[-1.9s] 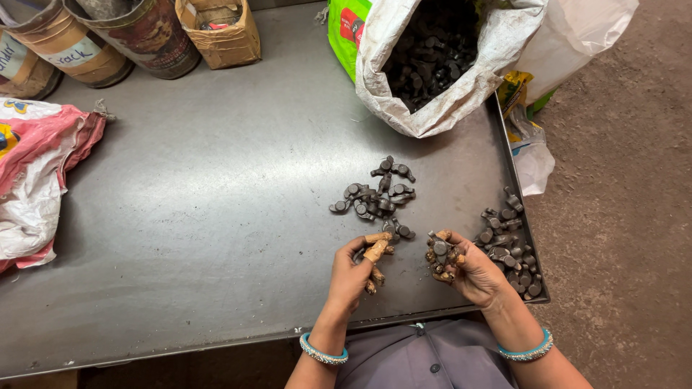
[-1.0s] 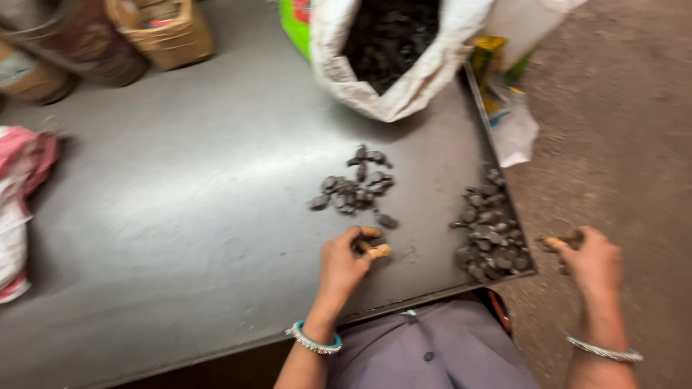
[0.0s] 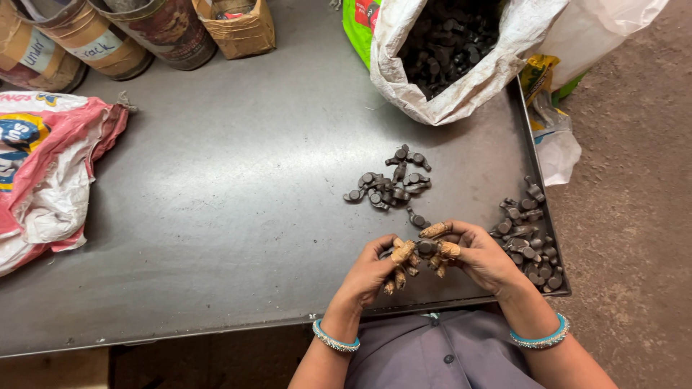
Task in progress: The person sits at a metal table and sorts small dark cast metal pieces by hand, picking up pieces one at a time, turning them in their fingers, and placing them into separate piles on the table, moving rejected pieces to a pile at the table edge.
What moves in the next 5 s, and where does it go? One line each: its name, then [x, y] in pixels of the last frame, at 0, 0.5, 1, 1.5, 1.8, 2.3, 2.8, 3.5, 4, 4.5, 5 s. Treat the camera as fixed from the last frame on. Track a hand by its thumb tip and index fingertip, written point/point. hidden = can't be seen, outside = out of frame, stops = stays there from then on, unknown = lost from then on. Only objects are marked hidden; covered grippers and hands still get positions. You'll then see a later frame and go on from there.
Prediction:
dark cast metal piece: [426, 247] [426, 245] [397, 254] hidden hidden hidden hidden hidden hidden hidden hidden
dark cast metal piece: [417, 220] [417, 220] [417, 220] [429, 222] [451, 226] [456, 229] [448, 233] hidden hidden hidden hidden
handful of dark metal pieces: [391, 265] [394, 265] [391, 263] [372, 254] [377, 256] [378, 256] [389, 260] [359, 225] [371, 242] [386, 249] [391, 261]
left hand: [407, 249]/[408, 253] [412, 255]/[414, 259] [385, 227]/[404, 242] [363, 224]/[376, 233] [370, 226]/[381, 235] [370, 226]/[383, 236] [385, 228]/[403, 242] [326, 200]/[363, 191] [348, 214]/[383, 208] [366, 223]/[387, 222] [398, 238]/[405, 233]
right hand: [440, 245]/[427, 236] [446, 244]/[430, 238] [426, 250]/[427, 225] [439, 227]/[436, 212] [460, 223]/[439, 216] [465, 232]/[452, 214] [462, 234]/[444, 215] [402, 206]/[395, 185] [399, 249]/[380, 236] [431, 246]/[433, 219] [443, 250]/[441, 226]

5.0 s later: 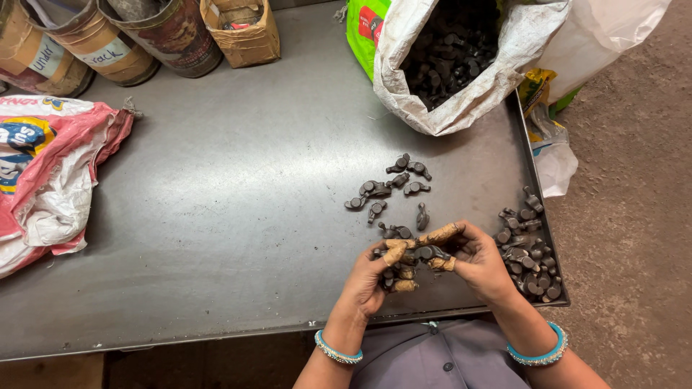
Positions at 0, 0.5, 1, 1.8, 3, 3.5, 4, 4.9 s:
handful of dark metal pieces: [391, 270] [398, 279] [248, 141] [310, 220] [400, 285] [404, 288] [340, 246] [359, 236]
dark cast metal piece: [426, 254] [425, 261] [245, 104] hidden hidden hidden hidden hidden
dark cast metal piece: [402, 232] [402, 232] [400, 229] [414, 231] [421, 249] [425, 256] [592, 262] hidden
dark cast metal piece: [355, 203] [355, 203] [355, 203] [355, 203] [355, 203] [355, 203] [362, 206] [388, 212]
left hand: [399, 247]/[406, 242] [408, 262]/[411, 253] [225, 95]/[235, 91] [329, 225]/[320, 204] [407, 254]/[420, 261] [410, 256]/[424, 263] [359, 236]/[354, 219] [373, 231]/[368, 217]
right hand: [443, 259]/[441, 235] [434, 269]/[431, 243] [407, 244]/[399, 211] [425, 232]/[424, 213] [440, 246]/[429, 233] [441, 248]/[431, 238] [598, 261]/[602, 253] [432, 249]/[420, 228]

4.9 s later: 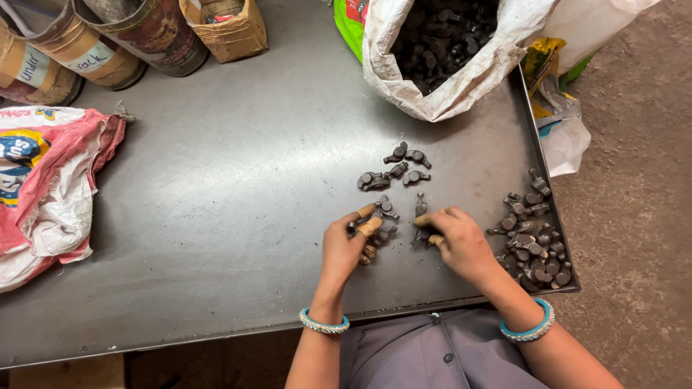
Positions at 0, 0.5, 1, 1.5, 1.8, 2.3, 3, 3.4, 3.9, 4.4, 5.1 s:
handful of dark metal pieces: [359, 230] [375, 238] [378, 245] [391, 263] [394, 265] [383, 264] [386, 263] [387, 263] [399, 263] [376, 264] [371, 267]
dark cast metal piece: [421, 205] [421, 205] [421, 205] [421, 205] [421, 205] [439, 211] [459, 220] [498, 224] [611, 255] hidden hidden
dark cast metal piece: [422, 234] [450, 226] [442, 239] [433, 249] hidden hidden hidden hidden hidden hidden hidden
dark cast metal piece: [380, 209] [400, 216] [400, 216] [400, 216] [400, 216] [400, 216] [400, 216] [400, 216] [423, 215] [429, 218] [607, 258]
left hand: [373, 224]/[368, 209] [389, 234]/[388, 218] [398, 239]/[402, 229] [399, 238]/[409, 237] [394, 235]/[405, 240] [390, 244]/[392, 231] [393, 245]/[398, 231] [396, 247]/[400, 230] [413, 256]/[416, 225] [387, 248]/[391, 237] [389, 255]/[391, 237]
right hand: [434, 239]/[421, 219] [459, 238]/[457, 219] [456, 252]/[454, 227] [448, 244]/[435, 238] [423, 223]/[437, 191] [450, 217]/[449, 201] [472, 228]/[457, 210] [508, 227]/[499, 216] [608, 250]/[630, 249] [433, 226]/[433, 197] [628, 269]/[626, 243]

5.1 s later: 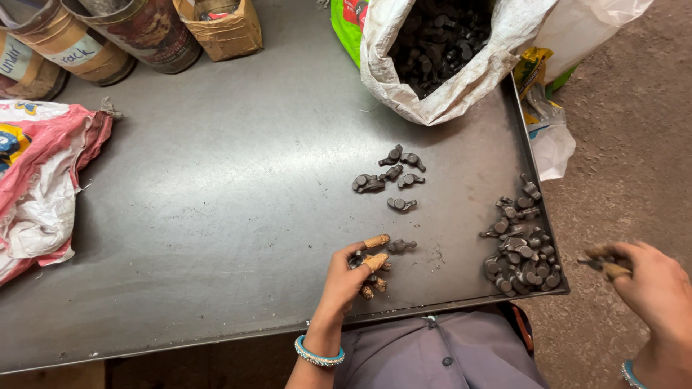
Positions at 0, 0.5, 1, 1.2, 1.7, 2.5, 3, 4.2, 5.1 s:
handful of dark metal pieces: [364, 270] [359, 260] [369, 261] [380, 261] [306, 171] [341, 218] [390, 261] [397, 270] [354, 209]
dark cast metal piece: [401, 246] [401, 246] [416, 246] [413, 249] [314, 130] hidden hidden hidden hidden
dark cast metal piece: [401, 204] [401, 204] [401, 204] [401, 204] [400, 208] [398, 214] [419, 236] [425, 248] hidden
left hand: [383, 258]/[385, 240] [379, 253]/[380, 246] [396, 265]/[394, 246] [408, 264]/[403, 251] [308, 135]/[310, 139] [348, 188]/[358, 192] [405, 245]/[405, 251] [419, 265]/[418, 261] [373, 192]/[352, 165]
right hand: [612, 273]/[610, 247] [446, 257]/[449, 228] [433, 246]/[437, 230] [431, 250]/[433, 235] [394, 219]/[386, 193] [411, 215]/[411, 197] [435, 233]/[434, 215] [438, 243]/[430, 226] [573, 239]/[586, 222]

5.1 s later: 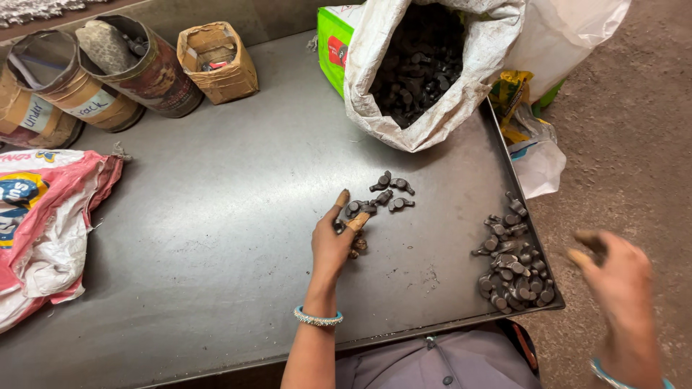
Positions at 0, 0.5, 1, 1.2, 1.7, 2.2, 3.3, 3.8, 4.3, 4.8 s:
handful of dark metal pieces: [348, 236] [357, 230] [344, 273] [352, 280] [379, 283] [392, 294] [358, 276] [385, 284] [395, 294] [395, 298]
dark cast metal piece: [400, 203] [397, 207] [405, 231] [408, 240] [416, 263] [421, 272] hidden hidden hidden hidden
dark cast metal piece: [383, 198] [379, 205] [372, 247] stops
dark cast metal piece: [358, 209] [362, 215] [382, 261] stops
dark cast metal piece: hidden hidden hidden hidden [422, 242] [422, 242] [422, 244] [427, 256] [423, 267] [422, 271]
left hand: [365, 218]/[345, 194] [376, 221]/[360, 209] [367, 261]/[367, 248] [373, 268]/[374, 262] [402, 279]/[399, 277] [401, 279]/[405, 273] [381, 263]/[369, 243] [416, 284]/[406, 275] [403, 275]/[408, 271] [397, 270]/[408, 270]
right hand: [566, 254]/[578, 236] [395, 230]/[382, 191] [423, 271]/[404, 255] [419, 264]/[407, 251] [431, 263]/[425, 248] [431, 273]/[420, 259] [422, 259]/[409, 237] [441, 256]/[439, 241] [435, 262]/[424, 249] [435, 260]/[427, 260]

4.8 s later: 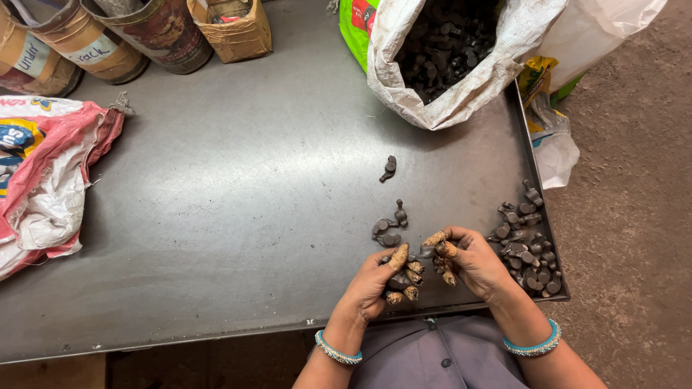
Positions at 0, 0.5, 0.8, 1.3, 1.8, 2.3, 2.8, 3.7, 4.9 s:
handful of dark metal pieces: [398, 278] [377, 267] [378, 258] [374, 259] [388, 272] [335, 257] [357, 256] [405, 208] hidden
dark cast metal piece: [400, 214] [402, 213] [408, 218] [433, 236] [399, 259] hidden hidden hidden hidden
dark cast metal piece: [382, 226] [382, 226] [382, 226] [382, 226] [382, 226] [386, 221] [428, 229] [521, 244] [587, 275]
left hand: [403, 250]/[413, 252] [369, 235]/[390, 245] [366, 231]/[378, 237] [365, 230]/[379, 235] [376, 241]/[393, 245] [315, 234]/[341, 237] [340, 233]/[361, 236] [387, 169]/[418, 183] [386, 182]/[378, 143]
right hand: [442, 243]/[433, 243] [408, 230]/[407, 198] [415, 224]/[412, 204] [443, 242]/[437, 225] [418, 247]/[407, 239] [396, 225]/[383, 211] [443, 238]/[431, 215] [536, 248]/[534, 232] [575, 257]/[582, 253]

